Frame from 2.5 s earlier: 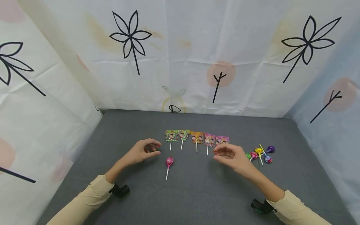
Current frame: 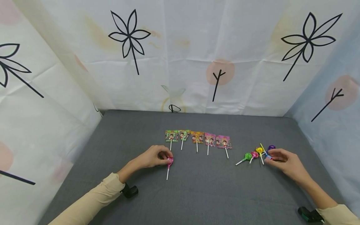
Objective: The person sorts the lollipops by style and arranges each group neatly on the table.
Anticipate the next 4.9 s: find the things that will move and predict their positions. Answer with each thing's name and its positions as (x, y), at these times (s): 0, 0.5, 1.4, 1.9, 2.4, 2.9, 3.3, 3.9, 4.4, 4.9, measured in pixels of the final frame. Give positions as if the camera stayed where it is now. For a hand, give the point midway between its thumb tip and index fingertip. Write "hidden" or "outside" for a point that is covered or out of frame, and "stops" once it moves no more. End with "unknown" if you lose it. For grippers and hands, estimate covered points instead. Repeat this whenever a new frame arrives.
blue and red round lollipop with yellow stick: (268, 156) (267, 156) (268, 149) (258, 147) (249, 146) (243, 149) (235, 149) (226, 152) (219, 155) (215, 157)
right hand: (267, 157) (267, 159) (269, 152) (259, 150) (252, 149) (247, 150) (239, 150) (229, 150) (220, 152) (215, 157)

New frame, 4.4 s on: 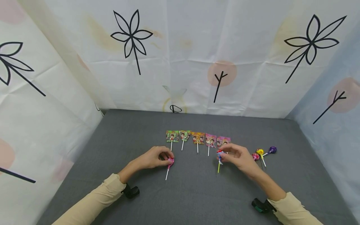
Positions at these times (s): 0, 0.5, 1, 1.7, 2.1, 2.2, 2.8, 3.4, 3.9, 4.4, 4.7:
blue and red round lollipop with yellow stick: (220, 156) (215, 159) (209, 163) (197, 168) (189, 167) (187, 167) (183, 165) stops
right hand: (221, 154) (215, 158) (208, 163) (195, 168) (188, 167) (186, 167) (181, 164) stops

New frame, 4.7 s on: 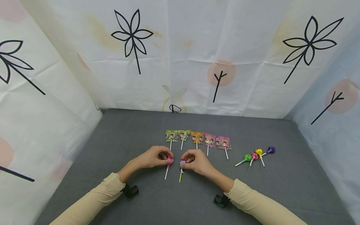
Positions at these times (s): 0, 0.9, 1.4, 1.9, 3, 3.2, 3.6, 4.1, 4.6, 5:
right hand: (179, 164) (180, 162) (190, 161) (213, 162) (250, 159) (252, 159) (258, 156) (265, 155) (271, 152) (272, 149)

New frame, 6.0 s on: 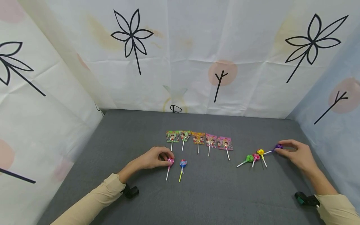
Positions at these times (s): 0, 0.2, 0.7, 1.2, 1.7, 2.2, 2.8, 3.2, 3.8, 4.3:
purple round lollipop: (278, 148) (281, 143) (257, 146) (237, 154) (224, 160) (212, 163) (198, 166) (195, 166) stops
right hand: (278, 147) (280, 143) (258, 146) (237, 154) (223, 160) (211, 163) (196, 166) (194, 166) (194, 166) (212, 161)

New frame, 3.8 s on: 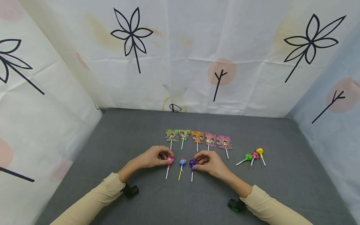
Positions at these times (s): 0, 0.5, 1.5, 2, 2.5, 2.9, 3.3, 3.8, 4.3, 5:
yellow round lollipop: (260, 152) (260, 152) (260, 152) (260, 152) (261, 151) (260, 151) (263, 149) (263, 146) (254, 148) (238, 151)
right hand: (193, 164) (211, 159) (259, 147) (262, 148) (260, 150) (260, 150) (262, 148) (263, 146) (253, 148) (238, 152)

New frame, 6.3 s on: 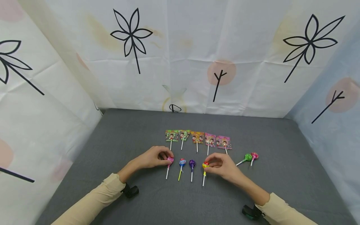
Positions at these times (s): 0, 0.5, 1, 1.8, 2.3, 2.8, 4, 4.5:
right hand: (204, 167) (200, 167) (199, 166) (200, 166) (209, 162) (227, 157) (264, 154) (264, 152)

